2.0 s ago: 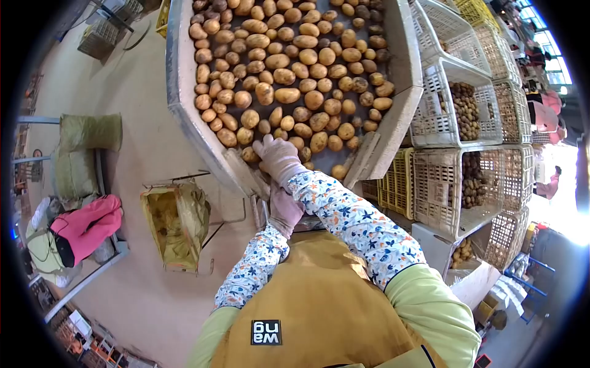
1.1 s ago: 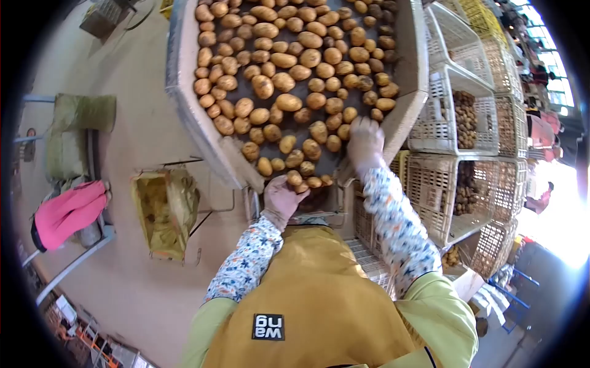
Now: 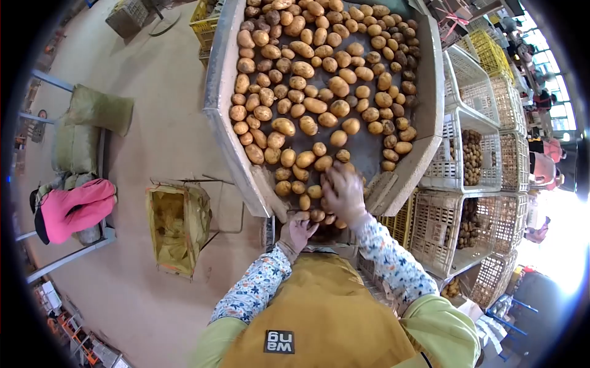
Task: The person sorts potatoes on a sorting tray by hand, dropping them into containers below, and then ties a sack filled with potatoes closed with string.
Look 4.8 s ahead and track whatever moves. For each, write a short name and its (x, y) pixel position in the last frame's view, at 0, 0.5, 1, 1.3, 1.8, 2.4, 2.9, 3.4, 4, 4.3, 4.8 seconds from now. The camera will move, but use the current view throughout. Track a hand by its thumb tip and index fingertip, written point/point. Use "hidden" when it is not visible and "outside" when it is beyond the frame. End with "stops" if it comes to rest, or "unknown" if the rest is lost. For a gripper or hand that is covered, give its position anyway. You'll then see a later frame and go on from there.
grey sack of potatoes on a wire stand: (324, 236) (324, 236) (324, 236) (324, 236) (324, 236) (324, 236) (324, 236) (324, 236) (324, 236) (324, 236) (303, 229)
yellow sack on a wire stand: (178, 228) (178, 228) (178, 228) (178, 228) (178, 228) (178, 228) (178, 228) (178, 228) (184, 292) (191, 304) (189, 302)
left hand: (294, 209)/(302, 206) (296, 208)/(303, 205) (296, 202)/(305, 199) (291, 205)/(301, 201) (293, 221)/(294, 214) (262, 231)/(262, 215) (234, 312)/(234, 303) (187, 260)/(182, 260) (204, 316)/(207, 317) (206, 318)/(203, 320) (273, 194)/(269, 199)
right hand: (319, 189)/(323, 163) (328, 175)/(327, 156) (343, 143)/(348, 137) (462, 199)/(473, 194) (307, 181)/(309, 155) (293, 214)/(302, 183) (296, 202)/(302, 174) (291, 200)/(297, 167) (297, 194)/(299, 164) stops

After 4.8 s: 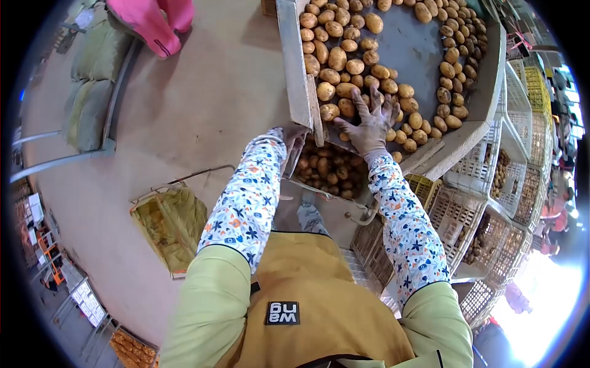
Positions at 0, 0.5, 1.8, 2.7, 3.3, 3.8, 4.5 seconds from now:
grey sack of potatoes on a wire stand: (330, 170) (277, 181) (220, 140) (247, 162) (292, 170) (307, 163) (328, 168)
left hand: (305, 128)/(298, 133) (230, 179)/(232, 190) (199, 182)/(205, 181) (302, 184)/(292, 183) (333, 230)/(331, 223) (339, 227)/(343, 219) (368, 102)/(370, 76)
right hand: (338, 120)/(353, 89) (341, 118)/(357, 88) (341, 116)/(354, 87) (338, 114)/(354, 86) (336, 112)/(354, 83) (338, 113)/(355, 84) (376, 111)/(399, 105)

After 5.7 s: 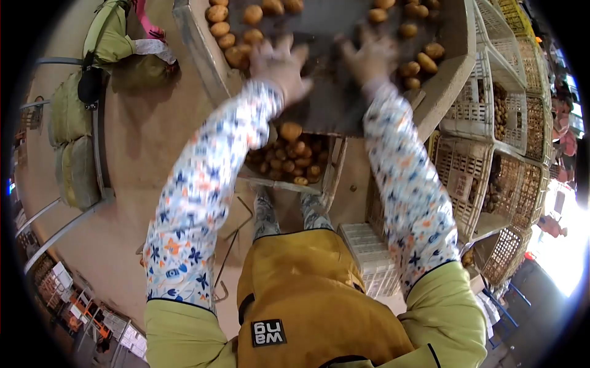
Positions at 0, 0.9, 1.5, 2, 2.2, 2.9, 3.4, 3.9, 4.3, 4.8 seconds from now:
grey sack of potatoes on a wire stand: (290, 161) (284, 158) (265, 162) (186, 177) (172, 174) (180, 143) stops
yellow sack on a wire stand: (175, 257) (175, 257) (175, 257) (175, 257) (175, 257) (182, 261) (192, 263) (297, 213) (368, 203) (361, 187)
left hand: (308, 68)/(301, 35) (229, 132)/(226, 132) (215, 144)/(213, 153) (168, 224)/(171, 230) (164, 222)/(168, 228) (197, 296)/(209, 299) (229, 290)/(237, 291) (305, 274)/(305, 273) (399, 227)/(400, 229) (336, 191)/(332, 197)
right hand: (341, 39)/(367, 20) (303, 125)/(292, 106) (291, 122)/(283, 97) (294, 118)/(284, 93) (288, 121)/(286, 94) (285, 121)/(277, 100) (283, 119)/(276, 101) (282, 118)/(278, 98) (284, 119)/(280, 100) (280, 115)/(277, 91)

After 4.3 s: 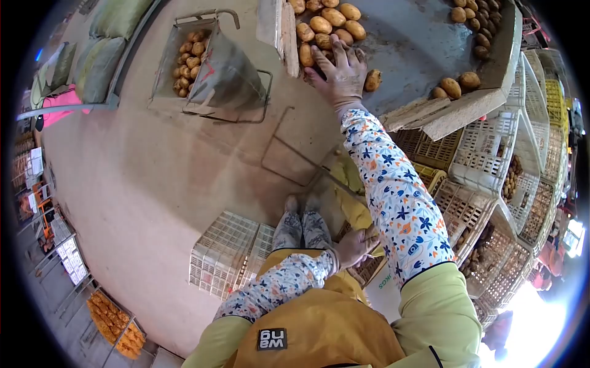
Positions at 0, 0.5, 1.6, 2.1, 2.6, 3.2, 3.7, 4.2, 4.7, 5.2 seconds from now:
yellow sack on a wire stand: (353, 198) (353, 182) (312, 135) (301, 134) (326, 146) stops
pair of long yellow potatoes: hidden hidden hidden hidden hidden hidden (356, 74) (356, 74) (347, 60) (356, 54)
left hand: (376, 235)/(376, 241) (325, 172)/(318, 179) (267, 120)/(262, 127) (257, 121)/(245, 115) (338, 48)/(329, 10) outside (341, 104)/(345, 52) (319, 71)/(331, 86) (321, 60)/(344, 78) (319, 71)/(334, 80)
right hand: (309, 70)/(314, 49) (307, 64)/(315, 42) (310, 62)/(317, 39) (316, 67)/(319, 39) (376, 61)/(403, 54) outside (357, 88)/(388, 79) (360, 87)/(382, 69) (332, 70)/(350, 51) (345, 60)/(362, 43)

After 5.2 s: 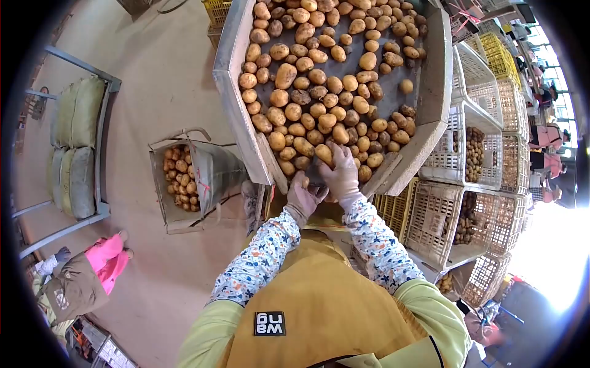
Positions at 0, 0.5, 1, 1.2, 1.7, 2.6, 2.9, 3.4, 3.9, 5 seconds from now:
pair of long yellow potatoes: (324, 155) (345, 164) (371, 175) (379, 179) (440, 236) hidden hidden hidden hidden hidden
large oblong potato: (285, 75) (285, 75) (285, 75) (285, 75) (285, 75) (285, 75) (285, 75) (285, 75) (308, 124) hidden
left hand: (299, 171)/(311, 169) (321, 192)/(322, 175) (301, 160)/(329, 163) (303, 156)/(327, 162) (308, 154)/(324, 160) (301, 156)/(317, 154) (306, 158)/(319, 158) (309, 159)/(321, 161) (313, 156)/(320, 165) (315, 161)/(331, 162)
right hand: (318, 165)/(325, 144) (295, 172)/(294, 159) (400, 171)/(371, 139) (410, 178)/(380, 149) (440, 236)/(448, 229) (302, 139)/(306, 117) (320, 135)/(323, 116) (309, 108)/(304, 86) (311, 129)/(318, 108) (313, 117)/(313, 89)

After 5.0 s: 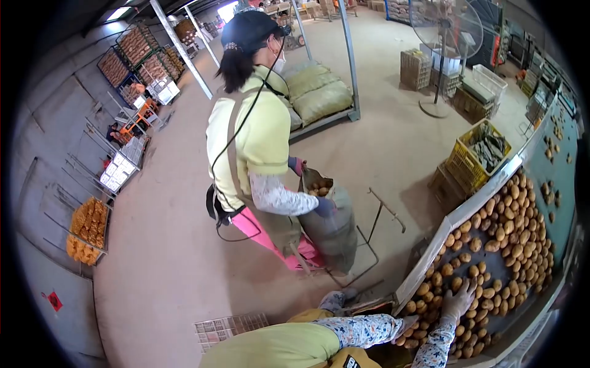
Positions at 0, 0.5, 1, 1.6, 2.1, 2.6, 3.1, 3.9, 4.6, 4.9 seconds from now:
left hand: (419, 318)/(424, 327) (417, 316)/(418, 327) (425, 313)/(427, 325) (408, 321)/(408, 324) (401, 312)/(404, 316) (414, 303)/(417, 320) (419, 305)/(420, 319) (422, 315)/(422, 322) (416, 316)/(418, 323) (407, 319)/(409, 315)
right hand: (452, 293)/(468, 279) (450, 293)/(466, 279) (473, 326)/(480, 313) unknown

